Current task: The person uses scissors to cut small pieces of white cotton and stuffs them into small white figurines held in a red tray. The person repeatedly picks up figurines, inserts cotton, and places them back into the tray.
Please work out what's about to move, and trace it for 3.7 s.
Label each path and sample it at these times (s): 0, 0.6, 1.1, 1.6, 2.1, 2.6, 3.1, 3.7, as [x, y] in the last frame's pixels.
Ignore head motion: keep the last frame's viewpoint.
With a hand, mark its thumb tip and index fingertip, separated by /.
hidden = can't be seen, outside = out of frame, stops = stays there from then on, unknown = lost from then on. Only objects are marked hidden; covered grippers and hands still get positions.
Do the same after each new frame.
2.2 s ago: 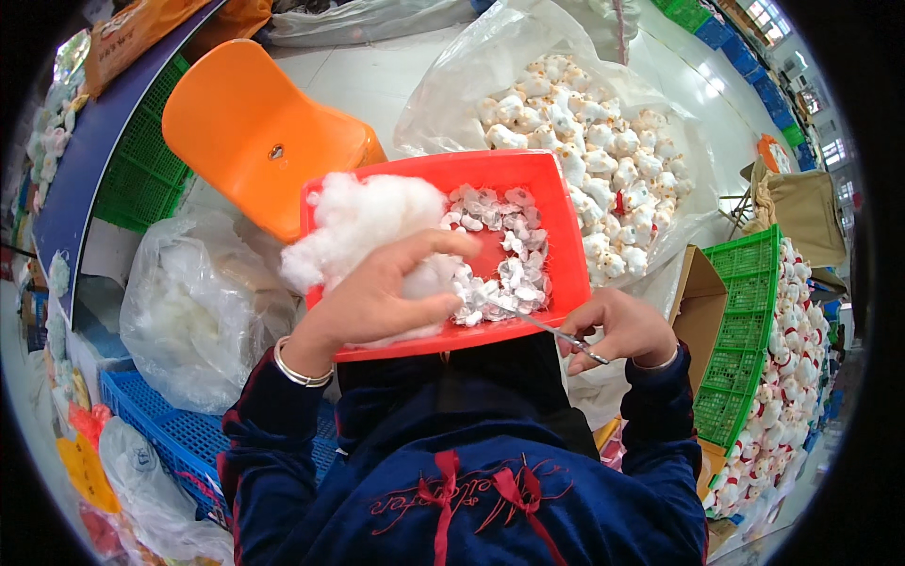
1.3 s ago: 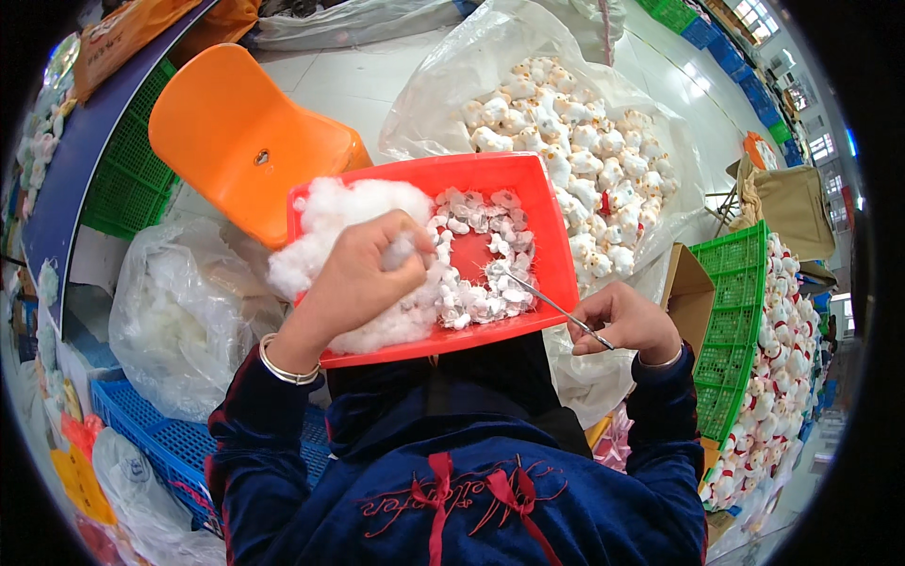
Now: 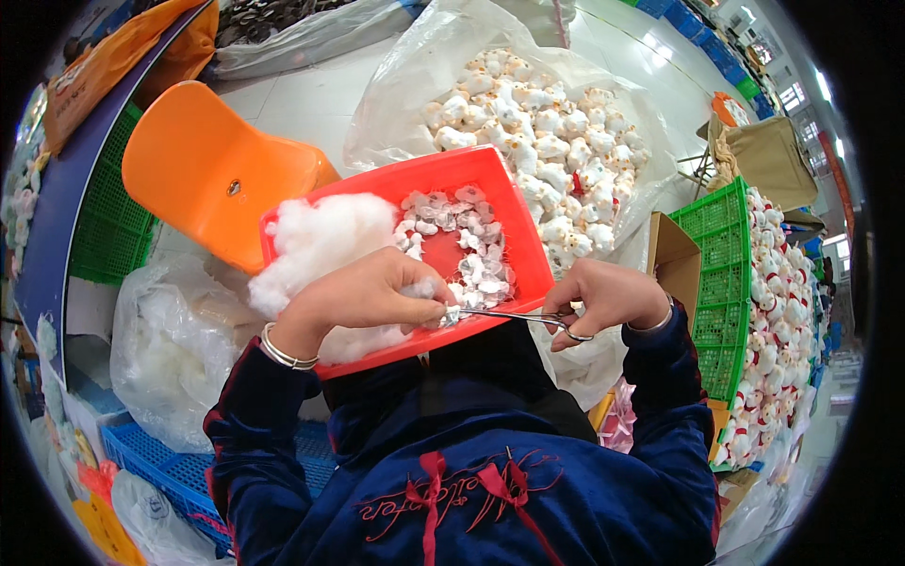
metal scissors: [526, 318] [492, 287] [481, 284] [471, 290] [500, 277] [500, 221] [485, 225] [488, 237]
small white fabric figurine: [451, 316] [441, 257] [428, 245] [423, 247] [434, 281] [456, 277] [455, 276] [464, 280]
tuft of white cotton: [420, 289] [426, 271] [415, 255] [404, 269] [401, 282] [422, 285] stops
left hand: [440, 310]/[449, 311] [434, 266]/[423, 255] [427, 253]/[409, 248] [417, 262]/[407, 265] [422, 284]/[422, 292] [449, 279]/[457, 285] [461, 285]/[451, 270] [452, 290]/[458, 281]
right hand: [555, 349]/[562, 333] [510, 329]/[530, 321] [500, 329]/[518, 321] [481, 344]/[507, 333] [549, 299]/[549, 280] [467, 272]/[473, 260] [465, 276]/[462, 265] [469, 287]/[469, 280]

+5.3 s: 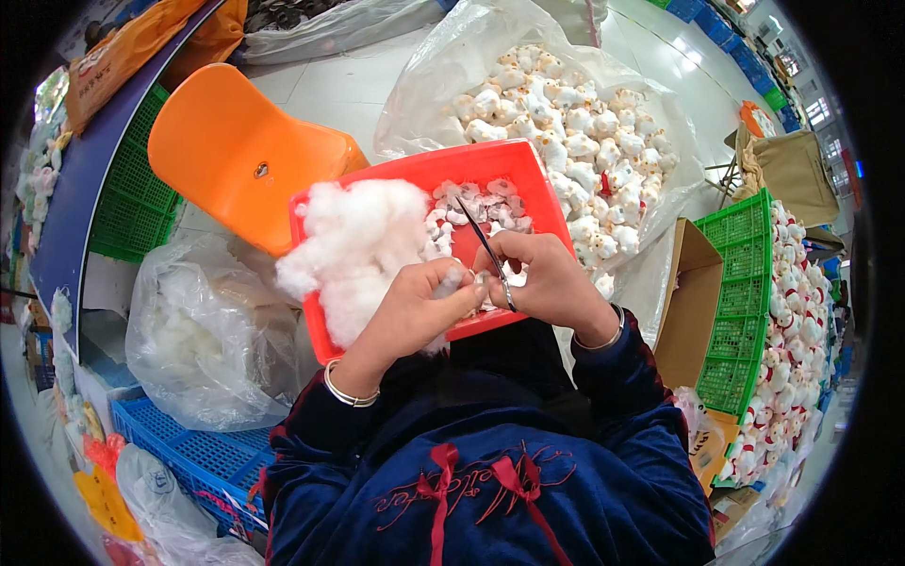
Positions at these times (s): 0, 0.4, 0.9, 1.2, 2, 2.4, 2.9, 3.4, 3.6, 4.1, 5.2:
metal scissors: [488, 249] [483, 235] [460, 277] [506, 265] [493, 271] [493, 280] [482, 287] [507, 284] [503, 286] [492, 283] [490, 272]
small white fabric figurine: [481, 280] [470, 279] [414, 234] [394, 239] [422, 247] [422, 254] [420, 249] [446, 271] [443, 270] [424, 267] [427, 263]
tuft of white cotton: [448, 284] [444, 282] [429, 290] [449, 257] [444, 242] [446, 248] [449, 239] [467, 278] [462, 279] [455, 272] [441, 273]
left hand: [475, 296]/[472, 299] [469, 286]/[470, 290] [413, 241]/[425, 230] [398, 250]/[397, 231] [421, 250]/[430, 241] [423, 257]/[429, 252] [417, 256]/[427, 245] [443, 278]/[448, 276] [442, 278]/[444, 280] [431, 274]/[433, 270] [426, 272]/[431, 267]
right hand: [489, 284]/[485, 269] [478, 283]/[479, 265] [497, 308]/[486, 260] [533, 300]/[531, 275] [521, 308]/[520, 282] [525, 312]/[516, 284] [492, 331]/[490, 295] [534, 310]/[524, 279] [531, 313]/[519, 274] [525, 335]/[512, 271] [540, 303]/[523, 255]

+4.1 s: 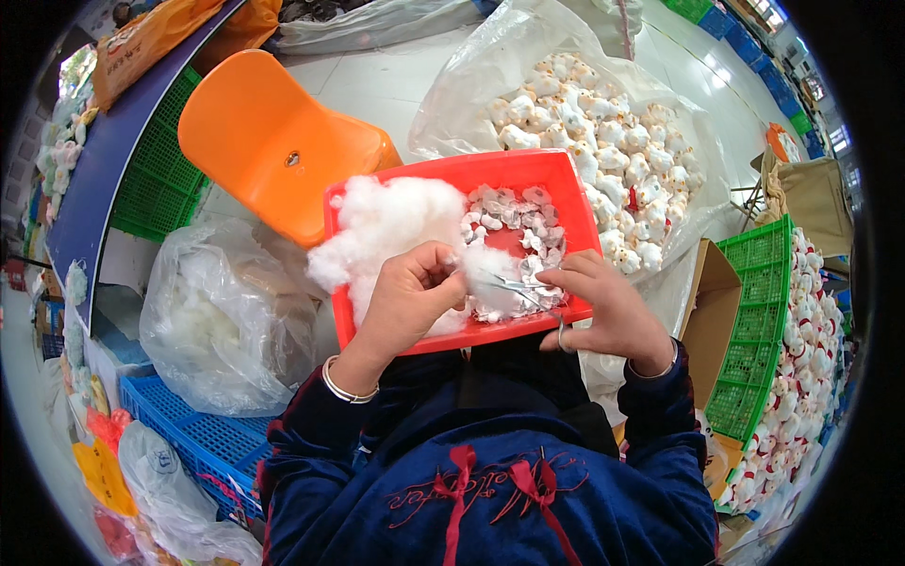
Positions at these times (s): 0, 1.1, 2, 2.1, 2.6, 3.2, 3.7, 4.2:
tuft of white cotton: [488, 276] [475, 276] [476, 277] [483, 290] [473, 276] [466, 270] [466, 272] [474, 268]
left hand: [465, 276]/[466, 272] [460, 274]/[465, 269] [457, 266]/[463, 260] [465, 275]/[470, 269] [451, 267]/[460, 263] [440, 257]/[448, 258] [446, 268]/[450, 268] [453, 270]/[458, 266]
right hand: [551, 344]/[543, 280] [568, 314]/[557, 265] [573, 310]/[557, 276] [565, 315]/[548, 282] [569, 309]/[557, 268] [562, 303]/[551, 259] [557, 307]/[543, 271] [552, 316]/[539, 284]

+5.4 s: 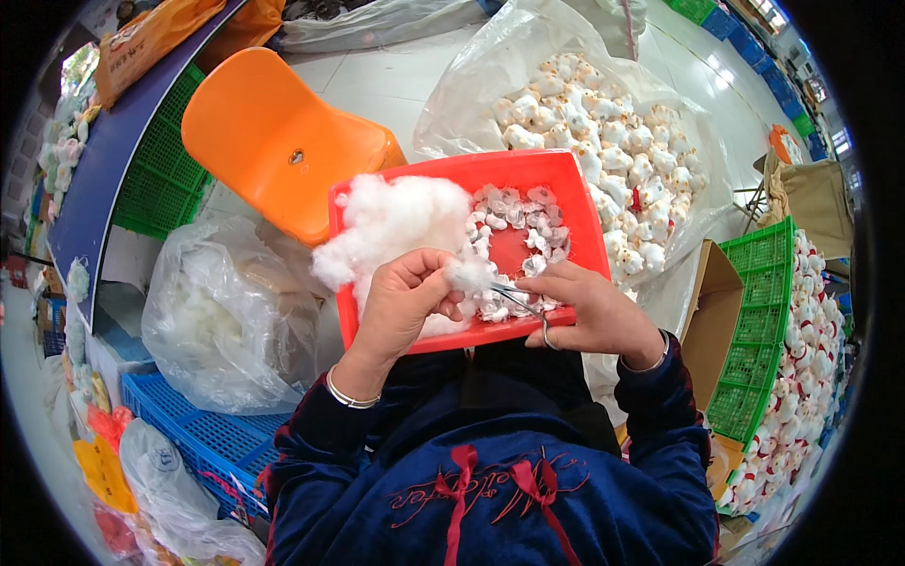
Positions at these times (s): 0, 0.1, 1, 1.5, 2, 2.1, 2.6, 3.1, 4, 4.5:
metal scissors: [519, 297] [524, 295] [514, 289] [507, 279] [489, 304] [478, 310] [480, 267] [506, 264] [477, 267] [475, 266]
small white fabric figurine: [451, 270] [453, 264] [466, 273] [452, 265] [449, 257] [445, 243] [437, 227] [428, 227] [441, 227] [427, 232]
left hand: [447, 266]/[456, 262] [444, 265]/[454, 261] [451, 266]/[459, 263] [437, 259]/[449, 255] [441, 252]/[447, 242] [439, 249]/[439, 233] [436, 244]/[434, 222] [432, 244]/[435, 224] [436, 242]/[442, 224] [433, 247]/[433, 221]
right hand: [535, 344]/[524, 290] [544, 332]/[533, 296] [551, 322]/[538, 289] [543, 318]/[531, 272] [494, 350]/[508, 339] [473, 352]/[482, 355] [491, 312]/[502, 282] [521, 311]/[531, 269] [491, 323]/[501, 296] [503, 331]/[507, 288]

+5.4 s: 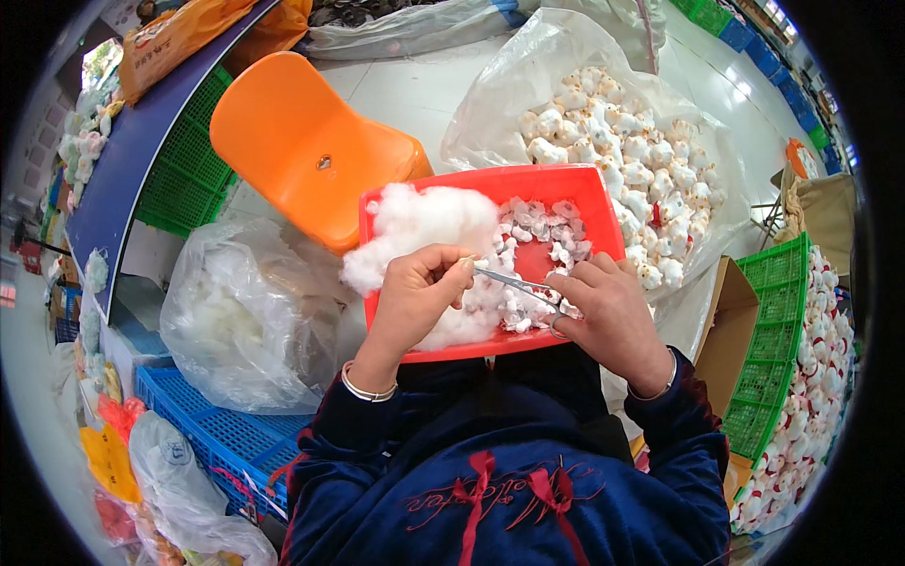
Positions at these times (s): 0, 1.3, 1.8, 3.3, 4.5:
metal scissors: [520, 284] [515, 292] [517, 284] [541, 233] [583, 233]
small white fabric figurine: [471, 265] [463, 256] [458, 252] [501, 281] hidden
left hand: [464, 265]/[476, 258] [464, 265]/[476, 240] [461, 264]/[469, 243] [499, 291]/[509, 268] [495, 285]/[497, 272]
right hand: [557, 322]/[552, 287] [549, 344]/[541, 306] [550, 327]/[547, 291] [514, 280]/[517, 266] [607, 248]/[606, 245]

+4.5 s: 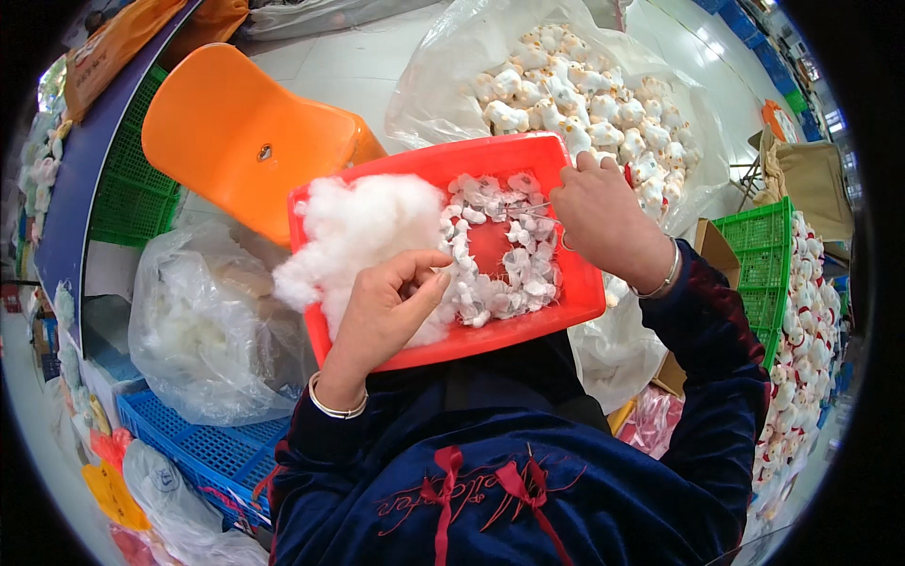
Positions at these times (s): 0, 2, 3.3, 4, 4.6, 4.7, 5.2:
metal scissors: [546, 209] [504, 287] [505, 298] [500, 304] [495, 305] [497, 307] [503, 297]
left hand: [444, 281]/[447, 264] [425, 257]/[445, 257] [434, 264]/[456, 267] [430, 261]/[443, 261] [418, 263]/[430, 263] [419, 266]/[430, 259] [444, 279]/[456, 264]
right hand: [574, 225]/[572, 221] [550, 334]/[543, 306] [530, 352]/[532, 314] [521, 356]/[527, 322] [511, 358]/[518, 322] [513, 359]/[518, 322] [522, 352]/[525, 315]

